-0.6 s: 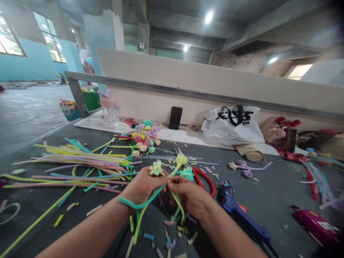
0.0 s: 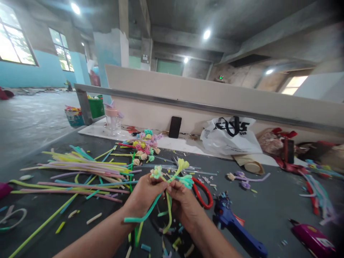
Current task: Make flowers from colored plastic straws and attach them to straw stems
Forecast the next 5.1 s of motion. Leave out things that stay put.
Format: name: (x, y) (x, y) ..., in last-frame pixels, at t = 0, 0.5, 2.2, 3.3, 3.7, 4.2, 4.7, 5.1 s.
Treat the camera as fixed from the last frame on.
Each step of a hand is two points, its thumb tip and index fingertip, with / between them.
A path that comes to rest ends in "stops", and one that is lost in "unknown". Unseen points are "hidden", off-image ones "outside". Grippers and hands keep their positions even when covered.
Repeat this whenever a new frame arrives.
bunch of yellow, teal and pale green straw flowers: (168, 183) (176, 181) (174, 184) (174, 185) (176, 185) (175, 185) (180, 177) (185, 178)
left hand: (170, 184)/(167, 189) (175, 180)/(175, 188) (168, 192)/(170, 197) (171, 195)/(173, 193) (171, 194)/(176, 191) (172, 184)/(172, 193) (166, 190)/(166, 183) (169, 195)/(175, 189)
right hand: (167, 188)/(170, 189) (176, 185)/(176, 186) (170, 186)/(171, 181) (175, 183)/(175, 179) (176, 184)/(175, 181) (173, 184)/(173, 179) (181, 176)/(182, 180) (181, 176)/(182, 181)

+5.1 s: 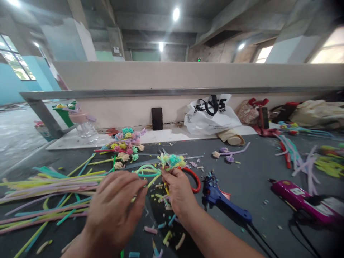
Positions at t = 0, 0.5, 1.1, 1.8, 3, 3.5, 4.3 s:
bunch of yellow, teal and pale green straw flowers: (163, 170) (161, 174) (156, 180) (158, 174) (153, 176) (157, 176) (152, 178)
left hand: (142, 196)/(148, 187) (148, 186)/(156, 180) (154, 183)/(147, 193) (151, 190)/(154, 186) (152, 183)/(151, 188) (153, 185)/(152, 193) (152, 183)/(149, 192)
right hand: (161, 169)/(164, 173) (155, 175)/(157, 177) (150, 180)/(151, 175) (154, 177)/(155, 176) (159, 172)/(156, 175) (153, 180)/(155, 177) (150, 182)/(152, 180)

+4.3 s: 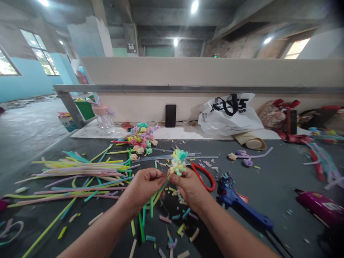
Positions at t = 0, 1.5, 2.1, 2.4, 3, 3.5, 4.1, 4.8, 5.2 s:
bunch of yellow, teal and pale green straw flowers: (171, 173) (184, 162) (182, 164) (180, 165) (181, 169) (179, 167) (180, 165) (177, 165) (176, 164)
left hand: (172, 177)/(167, 185) (176, 176)/(178, 174) (172, 173)/(176, 175) (171, 171)/(174, 175) (181, 176)/(179, 179) (176, 169)/(174, 171) (172, 179)/(177, 181) (178, 171)/(175, 180) (177, 170)/(172, 172)
right hand: (170, 176)/(170, 174) (181, 165)/(182, 171) (177, 167)/(178, 173) (176, 168)/(178, 174) (179, 169)/(178, 170) (178, 166)/(180, 170) (176, 168)/(178, 174) (175, 169)/(176, 173) (176, 169)/(175, 164)

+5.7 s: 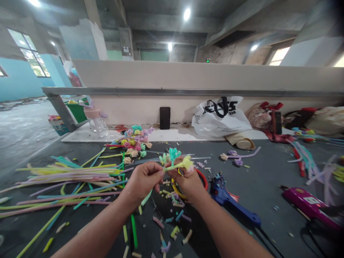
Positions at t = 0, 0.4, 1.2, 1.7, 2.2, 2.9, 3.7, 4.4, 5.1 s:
bunch of yellow, teal and pale green straw flowers: (170, 168) (170, 167) (169, 166) (168, 165) (164, 171) (163, 172) (166, 176) (165, 174) (171, 169)
left hand: (166, 172)/(163, 177) (162, 173)/(162, 181) (164, 171)/(166, 177) (166, 174)/(168, 177) (166, 170)/(166, 170) (166, 170)/(164, 172) (166, 171)/(165, 170) (167, 170)/(167, 168) (172, 176)/(170, 178)
right hand: (166, 172)/(169, 168) (166, 171)/(167, 175) (168, 171)/(168, 168) (169, 170)/(170, 169) (165, 173)/(165, 167) (169, 170)/(169, 169) (162, 176)/(164, 178) (164, 174)/(165, 177) (172, 169)/(171, 169)

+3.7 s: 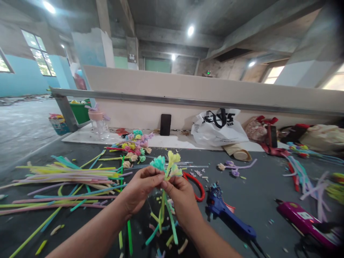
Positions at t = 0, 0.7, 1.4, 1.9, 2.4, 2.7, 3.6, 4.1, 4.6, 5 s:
bunch of yellow, teal and pale green straw flowers: (165, 182) (164, 180) (170, 175) (174, 170) (174, 170) (174, 173) (169, 181) (168, 190) (176, 172) (172, 170)
left hand: (165, 177)/(164, 176) (166, 176)/(166, 174) (171, 183)/(168, 184) (172, 189)/(169, 187) (162, 184)/(167, 189) (164, 178)/(169, 180) (167, 183)/(165, 187) (173, 204)/(170, 213) (165, 230)/(167, 226) (142, 187)/(162, 174)
right hand: (161, 182)/(162, 184) (163, 180)/(164, 183) (172, 176)/(170, 175) (171, 173)/(171, 176) (166, 175)/(167, 176) (173, 172)/(172, 175) (168, 181)/(169, 178) (165, 190)/(165, 193) (173, 170)/(174, 174) (169, 170)/(171, 176)

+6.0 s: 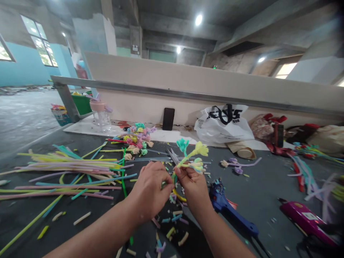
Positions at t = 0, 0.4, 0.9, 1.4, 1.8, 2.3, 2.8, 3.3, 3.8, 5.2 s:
bunch of yellow, teal and pale green straw flowers: (182, 163) (179, 163) (189, 163) (183, 164) (183, 167) (182, 167) (179, 172) (181, 171) (178, 165) (178, 178)
left hand: (171, 184)/(172, 188) (163, 184)/(164, 185) (152, 177)/(162, 169) (171, 183)/(174, 174) (166, 178)/(172, 175) (168, 173)/(168, 180) (176, 183)/(173, 184) (178, 184)/(176, 186) (165, 172)/(168, 174) (178, 186)/(176, 191)
right hand: (174, 167)/(173, 172) (171, 170)/(171, 172) (187, 162)/(185, 165) (175, 167)/(172, 172) (175, 166)/(172, 173) (173, 171)/(172, 169) (176, 177)/(178, 175) (179, 177)/(176, 177) (169, 172)/(172, 175) (179, 179)/(179, 182)

